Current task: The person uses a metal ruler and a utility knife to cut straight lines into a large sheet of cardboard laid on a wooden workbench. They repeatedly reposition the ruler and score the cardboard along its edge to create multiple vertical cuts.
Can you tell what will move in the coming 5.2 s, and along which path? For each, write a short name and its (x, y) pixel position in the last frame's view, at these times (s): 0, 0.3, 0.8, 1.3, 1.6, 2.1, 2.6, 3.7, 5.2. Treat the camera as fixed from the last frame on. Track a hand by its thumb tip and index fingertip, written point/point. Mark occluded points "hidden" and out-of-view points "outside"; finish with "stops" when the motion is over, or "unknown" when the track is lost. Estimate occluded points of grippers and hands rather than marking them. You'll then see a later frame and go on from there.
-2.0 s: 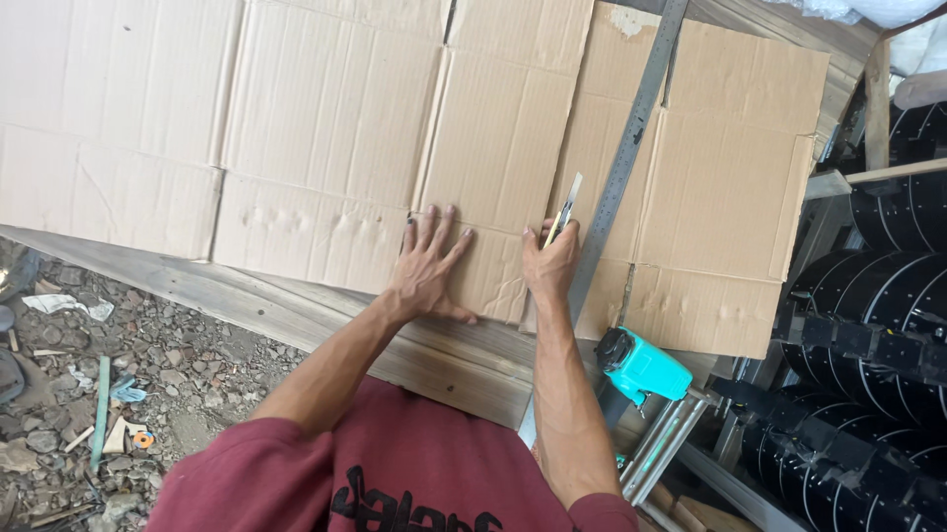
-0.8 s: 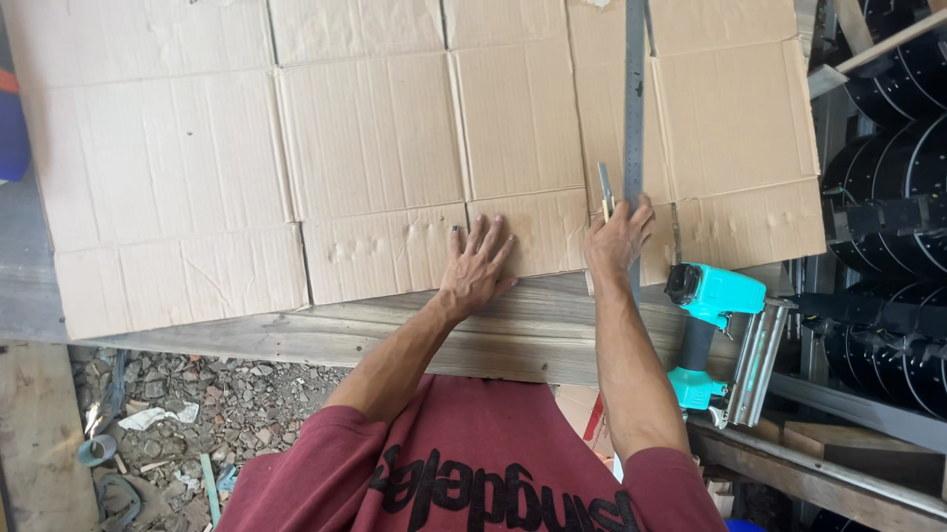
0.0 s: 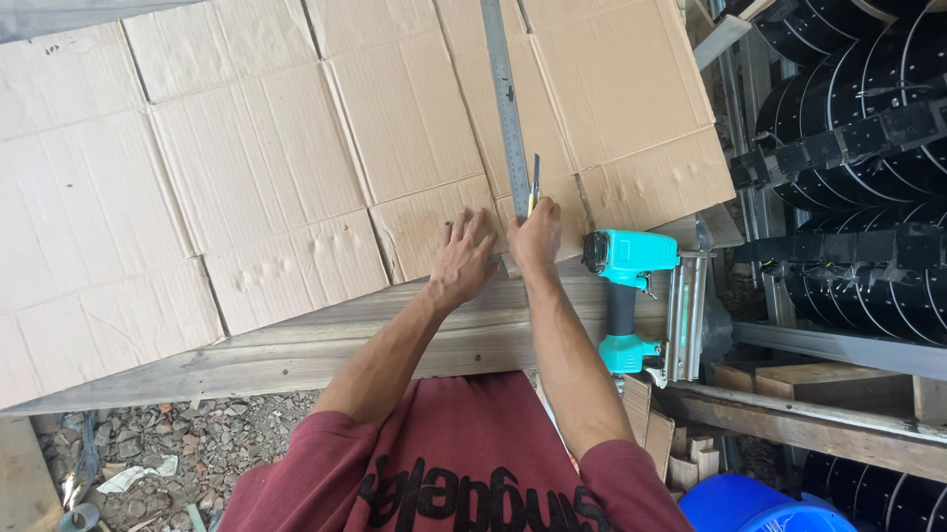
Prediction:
long metal ruler: (519, 192) (523, 201) (505, 220) (499, 223) (499, 228) (474, 257) (499, 280) (447, 195) (463, 230)
yellow utility knife: (533, 197) (528, 200) (526, 205) (524, 208) (529, 211) (497, 208) (517, 208) (488, 211) (514, 264)
left hand: (495, 270)/(495, 236) (494, 286)/(497, 253) (475, 290)/(478, 257) (471, 281)/(479, 239) (473, 271)/(487, 217) (478, 265)/(489, 208) (506, 286)/(501, 217) (467, 236)/(442, 221) (476, 209)/(483, 213)
right hand: (520, 218)/(537, 207) (513, 226)/(534, 214) (508, 230)/(529, 219) (513, 229)/(527, 221) (513, 233)/(534, 225) (472, 237)/(502, 220) (492, 252)/(527, 232) (482, 199)/(486, 194) (503, 250)/(501, 261)

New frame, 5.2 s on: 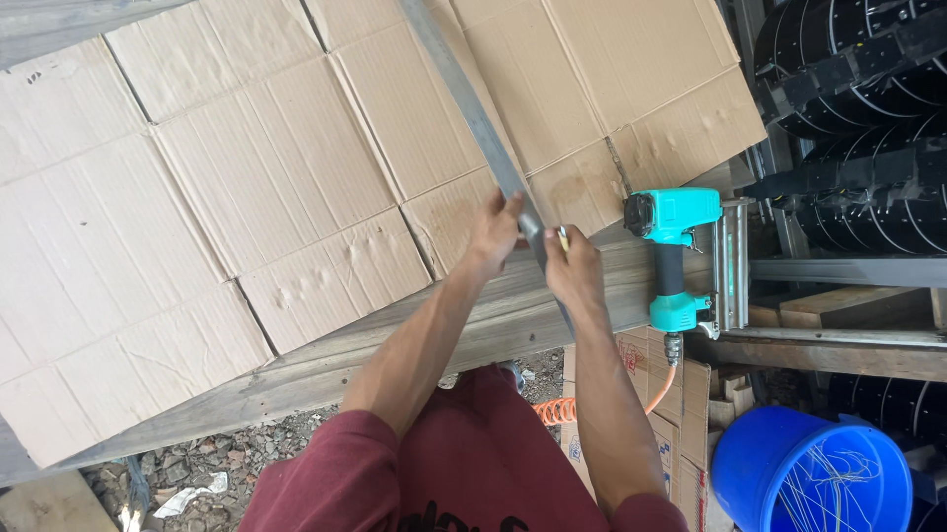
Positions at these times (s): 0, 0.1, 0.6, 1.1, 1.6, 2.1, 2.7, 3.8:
long metal ruler: (525, 214) (525, 224) (528, 269) (549, 291) (553, 312) (557, 320) (552, 316) (576, 306)
yellow utility knife: (564, 239) (556, 233) (552, 257) (533, 207) (552, 213) (533, 198) (543, 227) (567, 238)
left hand: (523, 189)/(526, 192) (529, 218)/(534, 223) (512, 212)/(507, 214) (544, 267)/(551, 263) (521, 197)/(515, 188) (522, 224)/(500, 184) (532, 261)/(505, 193) (554, 277)/(519, 211)
right hand: (553, 227)/(549, 238) (542, 224)/(543, 235) (542, 249)/(539, 263) (518, 200)/(524, 220) (545, 202)/(540, 218) (517, 189)/(523, 198) (528, 229)/(545, 220) (543, 248)/(556, 237)

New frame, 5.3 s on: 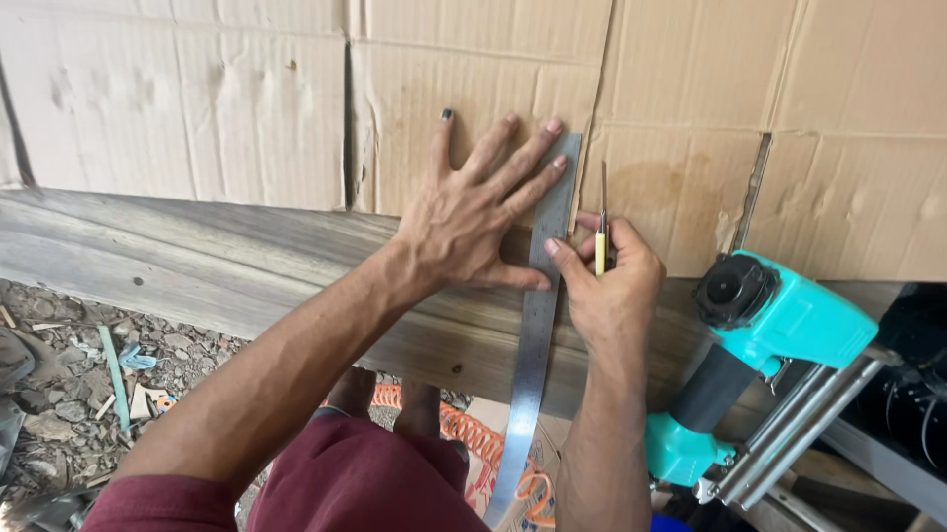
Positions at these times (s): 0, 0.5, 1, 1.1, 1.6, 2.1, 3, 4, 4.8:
left hand: (551, 295)/(568, 158) (547, 293)/(566, 160) (555, 298)/(568, 156) (557, 298)/(567, 156) (539, 326)/(566, 158) (541, 324)/(569, 157) (536, 321)/(573, 160) stops
right hand: (552, 240)/(577, 218) (557, 243)/(576, 241) (560, 243)/(576, 217) (560, 242)/(573, 216) (563, 237)/(577, 211) (561, 240)/(574, 216) (561, 245)/(574, 240) (558, 244)/(576, 218) (557, 244)/(573, 224)

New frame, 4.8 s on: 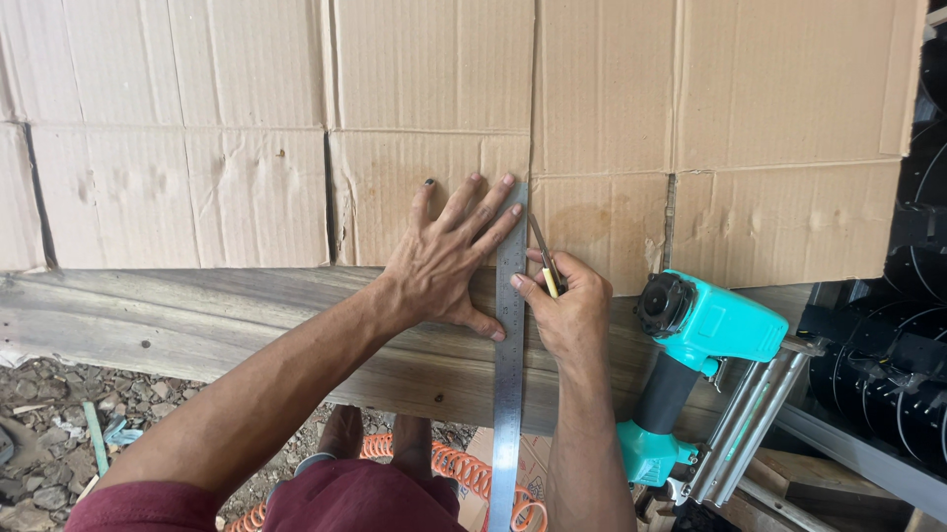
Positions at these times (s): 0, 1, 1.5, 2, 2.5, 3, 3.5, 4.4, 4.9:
yellow utility knife: (549, 276) (553, 260) (561, 253) (576, 181) (633, 180) (639, 179) (642, 177) (673, 175) (584, 229)
left hand: (499, 346)/(518, 210) (495, 340)/(516, 208) (498, 339)/(519, 203) (502, 327)/(519, 200) (504, 294)/(516, 212) (505, 270)/(514, 220) (495, 325)/(511, 222) (495, 303)/(517, 209) (490, 332)/(510, 220)
right hand: (514, 279)/(526, 260) (519, 271)/(530, 254) (525, 256)/(531, 253) (577, 187)/(549, 162) (588, 193)/(553, 175) (578, 188)/(549, 176) (575, 186)/(547, 177) (621, 188)/(591, 187) (571, 241)/(584, 214)

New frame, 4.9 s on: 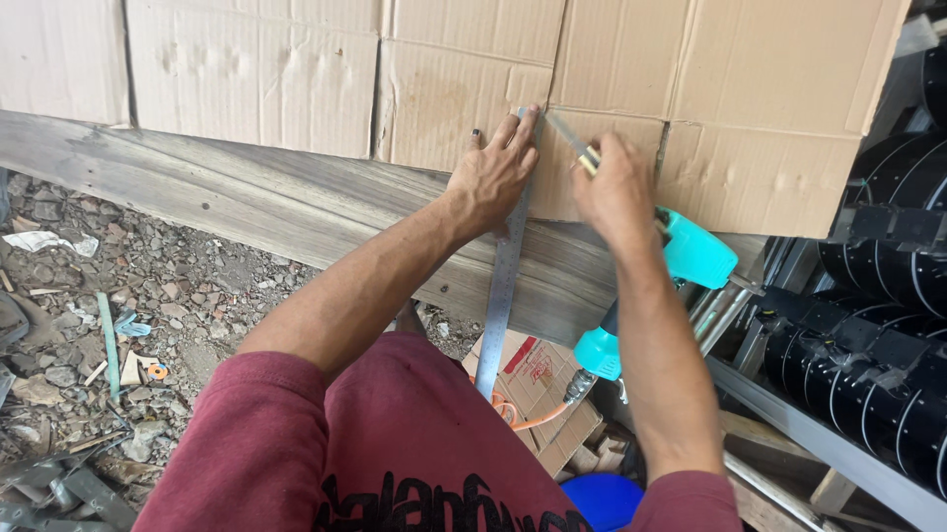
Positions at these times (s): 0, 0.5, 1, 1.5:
large flattened cardboard sheet: (278, 62) (248, 44) outside outside
long metal ruler: (505, 276) (487, 290) (460, 291) (251, 203)
yellow utility knife: (589, 160) (508, 217) (483, 208) (298, 117)
left hand: (497, 240)/(528, 144) (476, 241)/(482, 141) (444, 225)/(454, 111) (264, 121)/outside
right hand: (577, 168)/(591, 147) (494, 218)/(525, 195) (467, 201)/(466, 204) (282, 91)/(278, 107)

